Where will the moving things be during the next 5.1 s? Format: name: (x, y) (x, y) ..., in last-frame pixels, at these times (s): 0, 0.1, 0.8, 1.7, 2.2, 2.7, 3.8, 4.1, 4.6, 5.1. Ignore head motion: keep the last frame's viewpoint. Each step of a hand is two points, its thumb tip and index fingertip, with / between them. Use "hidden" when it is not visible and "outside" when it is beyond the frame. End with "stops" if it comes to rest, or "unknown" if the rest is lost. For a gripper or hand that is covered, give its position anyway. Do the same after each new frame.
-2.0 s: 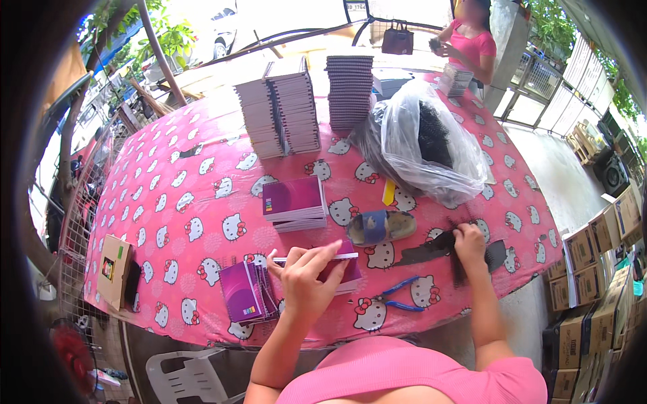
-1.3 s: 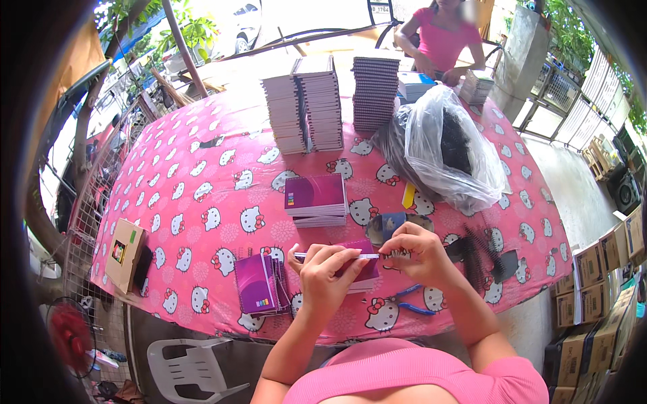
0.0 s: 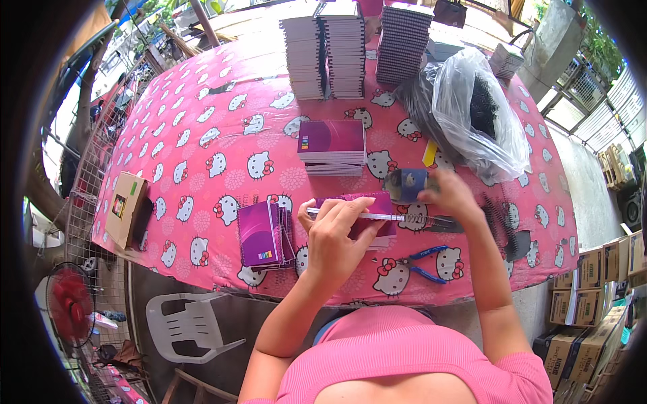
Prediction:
blue slide sandal: (417, 186) (417, 186) (404, 175) (394, 151) (431, 198) stops
blue-handled pliers: (421, 264) (421, 264) (421, 264) (421, 264) (411, 269) (397, 257) (415, 274) stops
purple notebook: (356, 215) (356, 214) (374, 209) (363, 201) (349, 213) (357, 213) (264, 226) (259, 224) stops
purple notebook: hidden hidden hidden (389, 208) (389, 208) (389, 208) (372, 219) (367, 218) (358, 208) (357, 206)
black spiral coil: (420, 219) (425, 219) (401, 209) (374, 194) (371, 219) (375, 221) hidden hidden hidden hidden
left hand: (376, 222)/(369, 201) (375, 221)/(367, 203) (376, 212)/(365, 192) (333, 210)/(327, 193) (375, 244)/(364, 243) (372, 249)/(364, 246) (277, 201)/(263, 178) (322, 218)/(295, 187) (339, 218)/(311, 194) (350, 221)/(333, 192)
right hand: (425, 188)/(431, 173) (423, 198)/(431, 181) (416, 190)/(411, 165) (410, 163)/(410, 143) (414, 274)/(419, 246) (395, 273)/(397, 240) (391, 197)/(393, 191) (391, 194)/(400, 184) (382, 213)/(394, 199) (366, 215)/(377, 202)

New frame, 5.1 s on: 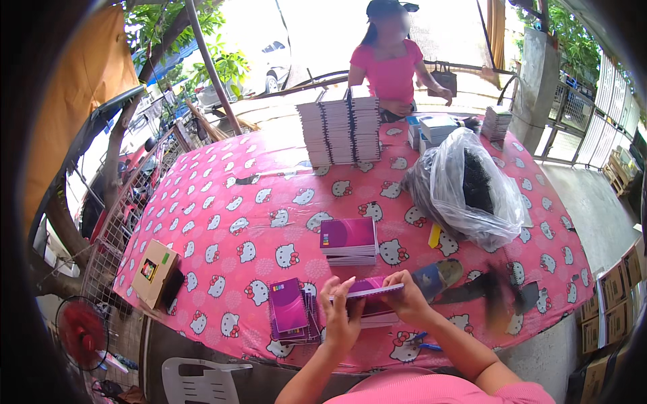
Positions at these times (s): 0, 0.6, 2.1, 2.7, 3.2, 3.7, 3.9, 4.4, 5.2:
black spiral coil: hidden (499, 272) (409, 295) (409, 297) (405, 295) (398, 296) (397, 297) (410, 300) (425, 289)
left hand: (366, 302)/(352, 280) (379, 293)/(379, 287) (385, 296)/(380, 290) (385, 295)/(380, 290) (384, 299)/(381, 292) (385, 300)/(381, 292) (384, 303)/(380, 294) (385, 306)/(381, 297) (383, 298)/(378, 288)
right hand: (380, 297)/(389, 286) (492, 280)/(503, 275) (401, 290)/(400, 284) (401, 298)/(400, 288) (396, 297)/(404, 289) (397, 298)/(401, 293) (396, 299)/(400, 294) (408, 289)/(415, 278) (435, 296)/(441, 267)

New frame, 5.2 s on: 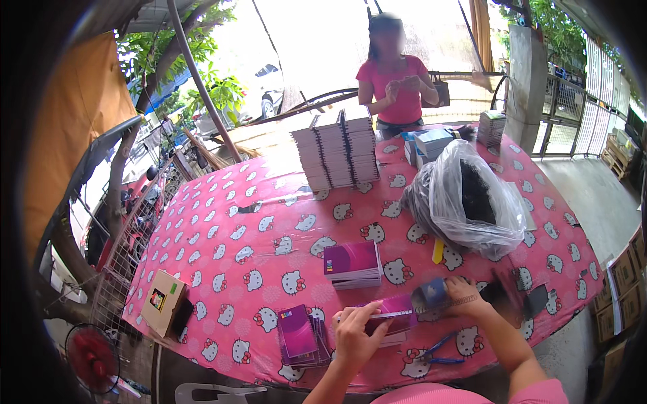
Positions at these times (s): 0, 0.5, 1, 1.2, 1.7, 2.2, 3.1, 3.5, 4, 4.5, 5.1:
blue slide sandal: (435, 297) (468, 268) (399, 289) (420, 246) (415, 268) (437, 265) (395, 301) (410, 263) (430, 282) stops
blue-handled pliers: (437, 353) (437, 353) (437, 353) (437, 353) (437, 353) (437, 353) (437, 353) (437, 353) (441, 349) (405, 357) (440, 351)
purple notebook: (382, 314) (389, 313) (378, 305) (389, 300) (389, 299) (384, 313) (376, 316) (389, 320) (374, 315) (373, 319) (297, 329)
black spiral coil: (430, 307) (422, 313) (416, 309) (414, 308) (409, 304) (417, 315) (403, 314) (397, 313) (389, 317) (393, 320) (310, 324)
left hand: (389, 319)/(383, 310) (395, 320)/(387, 311) (372, 315)/(365, 306) (365, 315)/(364, 309) (360, 313)/(359, 309) (358, 316)/(353, 306) (361, 323)/(357, 309) (362, 324)/(359, 312) (382, 338)/(374, 334) (380, 341)/(376, 336) (284, 340)/(264, 342)
right hand: (443, 310)/(447, 281) (436, 292)/(427, 271) (414, 294)/(407, 275) (423, 258)/(423, 241) (420, 285)/(411, 266) (422, 290)/(415, 266) (411, 299)/(402, 280) (435, 275)/(435, 261) (436, 365)/(436, 341) (403, 354)/(400, 353) (399, 309)/(410, 290)

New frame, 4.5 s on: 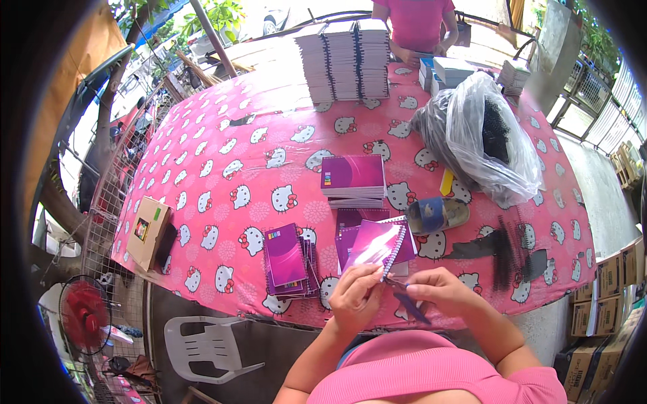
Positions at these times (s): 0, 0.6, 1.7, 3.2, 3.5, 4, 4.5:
blue-handled pliers: (406, 298) (440, 295) stops
purple notebook: (374, 247) (284, 254) stops
purple notebook: (404, 245) (375, 245) (376, 248) (377, 239) (379, 242) (376, 245) (373, 245)
black spiral coil: (394, 251) (299, 249) hidden hidden hidden hidden hidden
black spiral coil: hidden hidden hidden (528, 228) (437, 240) (432, 248) (424, 247)
left hand: (379, 275)/(377, 269) (270, 267)/(248, 269) (387, 254)/(385, 243) (397, 245)/(393, 236) (395, 248)/(392, 240) (397, 251)/(394, 239) (394, 254)/(390, 239)
right hand: (405, 293)/(399, 292) (402, 239)/(413, 220) (430, 243)/(435, 231) (523, 226)/(527, 225) (435, 252)/(427, 233) (419, 252)/(412, 239) (408, 250)/(413, 239)

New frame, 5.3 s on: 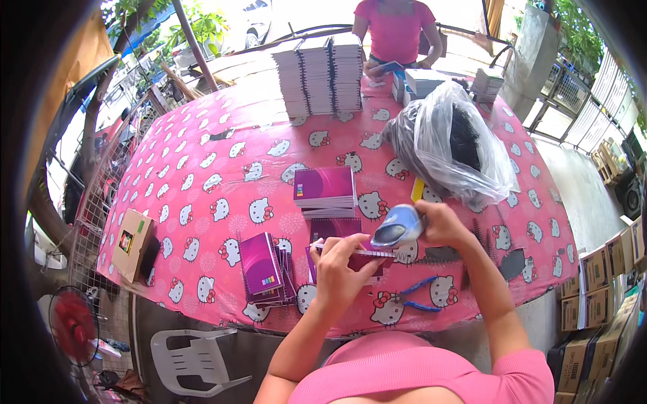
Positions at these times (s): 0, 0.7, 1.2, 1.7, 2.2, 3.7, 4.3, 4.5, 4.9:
blue slide sandal: (399, 226) (389, 215) (405, 214) (412, 221) stops
blue-handled pliers: (413, 295) (413, 295) (413, 295) (405, 300) (376, 302) (426, 291) stops
purple notebook: (356, 257) (357, 254) (368, 254) (344, 256) (343, 256) (256, 265) stops
purple notebook: hidden (356, 271) (356, 271) (356, 271) (356, 271) (345, 251) stops
black spiral coil: (389, 256) (380, 251) (372, 248) (362, 260) (362, 255) hidden hidden hidden hidden
black spiral coil: hidden hidden hidden hidden hidden (506, 218) (404, 248) (397, 253) (393, 255)
left hand: (380, 263)/(368, 240) (339, 254)/(329, 235) (343, 257)/(335, 245) (364, 282)/(351, 282) (349, 278)/(346, 278) (356, 255)/(354, 249) (362, 259)/(356, 248) stops
right hand: (414, 241)/(406, 220) (389, 228)/(382, 210) (424, 233)/(429, 211) (403, 312)/(406, 287) (387, 305)/(380, 301) (503, 212)/(506, 207) (395, 253)/(386, 243) (392, 255)/(380, 247) (379, 258)/(379, 244)

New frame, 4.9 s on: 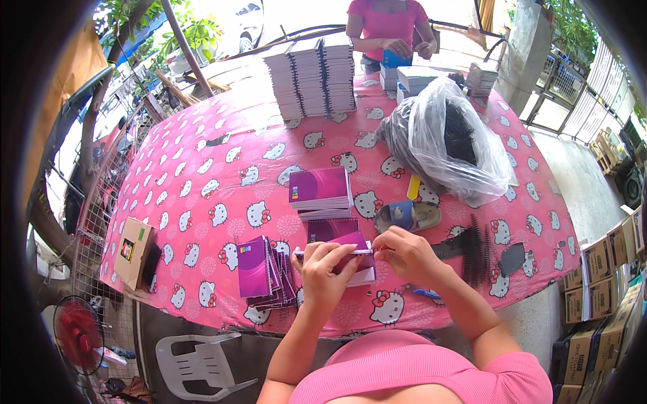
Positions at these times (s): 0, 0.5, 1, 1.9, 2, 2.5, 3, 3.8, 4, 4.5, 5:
blue slide sandal: (407, 216) (407, 216) (407, 216) (385, 232) (369, 219) (365, 225) (344, 227) (410, 222) stops
blue-handled pliers: (426, 293) (426, 293) (426, 293) (426, 293) (426, 293) (426, 293) (426, 293) (394, 299) (370, 303) (406, 291) (418, 293)
purple notebook: (338, 250) (338, 250) (335, 254) (342, 255) (343, 257) (347, 261) (346, 261) (345, 262) (343, 265) (274, 264) (253, 263)
black spiral coil: (389, 251) (379, 252) (385, 258) (385, 256) (383, 258) (371, 255) (361, 253) (359, 262) (360, 267) hidden hidden
left hand: (356, 260)/(351, 245) (353, 260)/(351, 246) (356, 263)/(352, 248) (342, 258)/(328, 244) (340, 257)/(324, 243) (325, 256)/(315, 237) (322, 262)/(316, 247) (355, 287)/(345, 282) (352, 293)/(347, 286) (251, 281)/(249, 293) (287, 276)/(268, 264)
right hand: (375, 255)/(374, 241) (364, 257)/(368, 243) (398, 228)/(398, 213) (393, 230)/(388, 212) (392, 223)/(384, 206) (369, 232)/(353, 212) (371, 234)/(358, 214) (390, 303)/(393, 285) (366, 309)/(371, 288) (399, 297)/(402, 284) (352, 229)/(362, 215)

